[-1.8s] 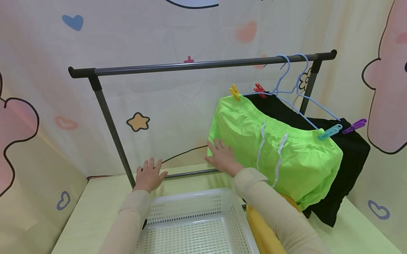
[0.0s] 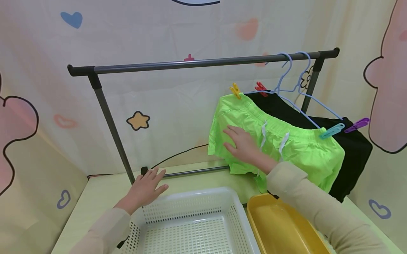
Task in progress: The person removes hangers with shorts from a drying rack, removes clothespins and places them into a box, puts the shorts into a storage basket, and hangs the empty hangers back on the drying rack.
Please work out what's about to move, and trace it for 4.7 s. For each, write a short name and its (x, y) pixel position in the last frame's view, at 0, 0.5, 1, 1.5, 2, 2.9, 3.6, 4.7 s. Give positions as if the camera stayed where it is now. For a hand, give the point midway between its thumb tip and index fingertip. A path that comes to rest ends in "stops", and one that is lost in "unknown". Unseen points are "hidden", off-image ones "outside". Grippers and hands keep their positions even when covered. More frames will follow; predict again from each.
neon green shorts: (275, 150) (275, 150) (275, 150) (275, 150) (275, 150) (275, 150) (263, 149) (258, 140)
blue wire hanger: (279, 91) (279, 91) (279, 91) (279, 91) (279, 91) (279, 91) (278, 90) (276, 77)
teal clothespin: (332, 131) (332, 131) (332, 131) (332, 131) (332, 131) (332, 131) (336, 128) (340, 114)
yellow clothespin: (236, 90) (236, 90) (236, 90) (236, 90) (236, 90) (236, 90) (236, 91) (230, 83)
left hand: (171, 175) (168, 178) (165, 180) (163, 182) (161, 183) (157, 184) (154, 181) (151, 181)
right hand: (225, 136) (235, 131) (249, 124) (268, 112) (281, 107) (296, 111) (297, 112) (301, 99)

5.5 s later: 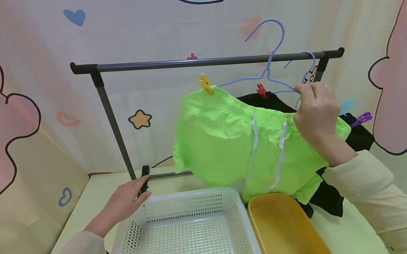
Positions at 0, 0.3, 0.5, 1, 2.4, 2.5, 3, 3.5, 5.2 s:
neon green shorts: (262, 146) (249, 149) (243, 151) (229, 157) (198, 183) (195, 185) (181, 201) (175, 214) (133, 229)
blue wire hanger: (267, 73) (256, 75) (249, 77) (234, 84) (198, 119) (196, 123) (182, 139) (172, 156) (129, 182)
teal clothespin: (347, 107) (339, 106) (333, 107) (319, 109) (269, 134) (265, 137) (251, 150) (239, 163) (198, 191)
yellow clothespin: (206, 85) (191, 89) (182, 94) (165, 105) (135, 144) (132, 148) (115, 168) (106, 188) (52, 219)
left hand: (155, 180) (150, 172) (143, 164) (131, 145) (131, 156) (128, 160) (111, 181) (103, 198) (52, 226)
right hand: (299, 94) (292, 95) (286, 96) (272, 101) (235, 131) (231, 133) (219, 148) (208, 161) (212, 170)

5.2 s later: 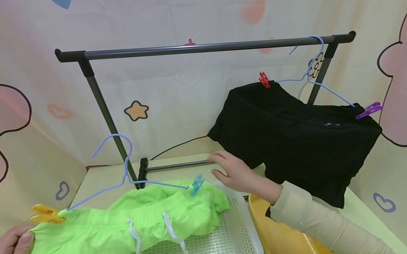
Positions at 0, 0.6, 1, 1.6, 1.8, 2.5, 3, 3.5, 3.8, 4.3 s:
neon green shorts: (132, 222) (150, 216) (159, 214) (164, 214) (166, 215) (169, 216) (170, 217) (168, 217) stops
blue wire hanger: (127, 176) (150, 167) (160, 163) (167, 161) (169, 163) (169, 167) (169, 169) (166, 170) (164, 171) (162, 170)
teal clothespin: (197, 185) (215, 178) (220, 177) (223, 178) (225, 178) (227, 180) (229, 183) (230, 183) (231, 180) (233, 177)
yellow clothespin: (49, 214) (88, 197) (105, 189) (116, 185) (120, 188) (121, 193) (120, 195) (116, 195) (114, 196) (113, 197)
left hand: (48, 223) (90, 204) (104, 198) (113, 193) (117, 195) (123, 196) (124, 198) (122, 198) (119, 199) (117, 202)
right hand: (211, 164) (217, 169) (220, 168) (224, 168) (226, 169) (227, 169) (231, 172) (233, 173) (235, 170) (238, 167)

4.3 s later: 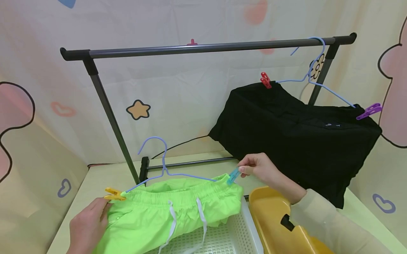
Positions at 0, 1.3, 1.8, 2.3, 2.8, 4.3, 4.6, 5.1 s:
neon green shorts: (167, 213) (169, 215) (176, 218) (173, 217) (170, 215) (173, 216) (174, 216) (180, 217)
blue wire hanger: (164, 169) (169, 171) (177, 177) (171, 177) (167, 176) (168, 178) (169, 178) (172, 182)
teal clothespin: (233, 176) (230, 178) (217, 182) (225, 174) (245, 173) (267, 203) (267, 208) (265, 213)
yellow clothespin: (115, 195) (117, 195) (124, 194) (119, 195) (115, 196) (115, 195) (115, 195) (120, 197)
left hand: (119, 199) (121, 199) (126, 194) (123, 194) (120, 196) (121, 194) (123, 194) (127, 196)
right hand: (238, 166) (234, 169) (222, 172) (229, 161) (243, 159) (261, 190) (261, 194) (260, 201)

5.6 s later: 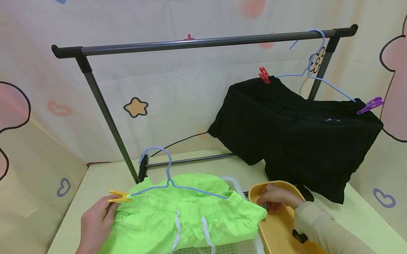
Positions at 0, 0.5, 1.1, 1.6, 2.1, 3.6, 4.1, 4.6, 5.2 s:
neon green shorts: (181, 217) (177, 214) (175, 212) stops
blue wire hanger: (170, 180) (170, 178) (169, 175) (169, 174) (170, 174) (171, 172) stops
right hand: (258, 200) (258, 200) (262, 197) (263, 190) (263, 180) (236, 171) (223, 175) (210, 177) (196, 176)

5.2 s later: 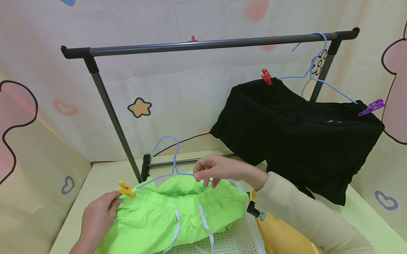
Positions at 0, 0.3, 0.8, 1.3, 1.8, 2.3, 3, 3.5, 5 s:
blue wire hanger: (175, 169) (175, 168) (176, 158) (178, 153) (177, 154) (176, 155) (176, 163) stops
right hand: (198, 175) (190, 174) (176, 174) (162, 174) (150, 172) (139, 169) (135, 178) (132, 181) (133, 175)

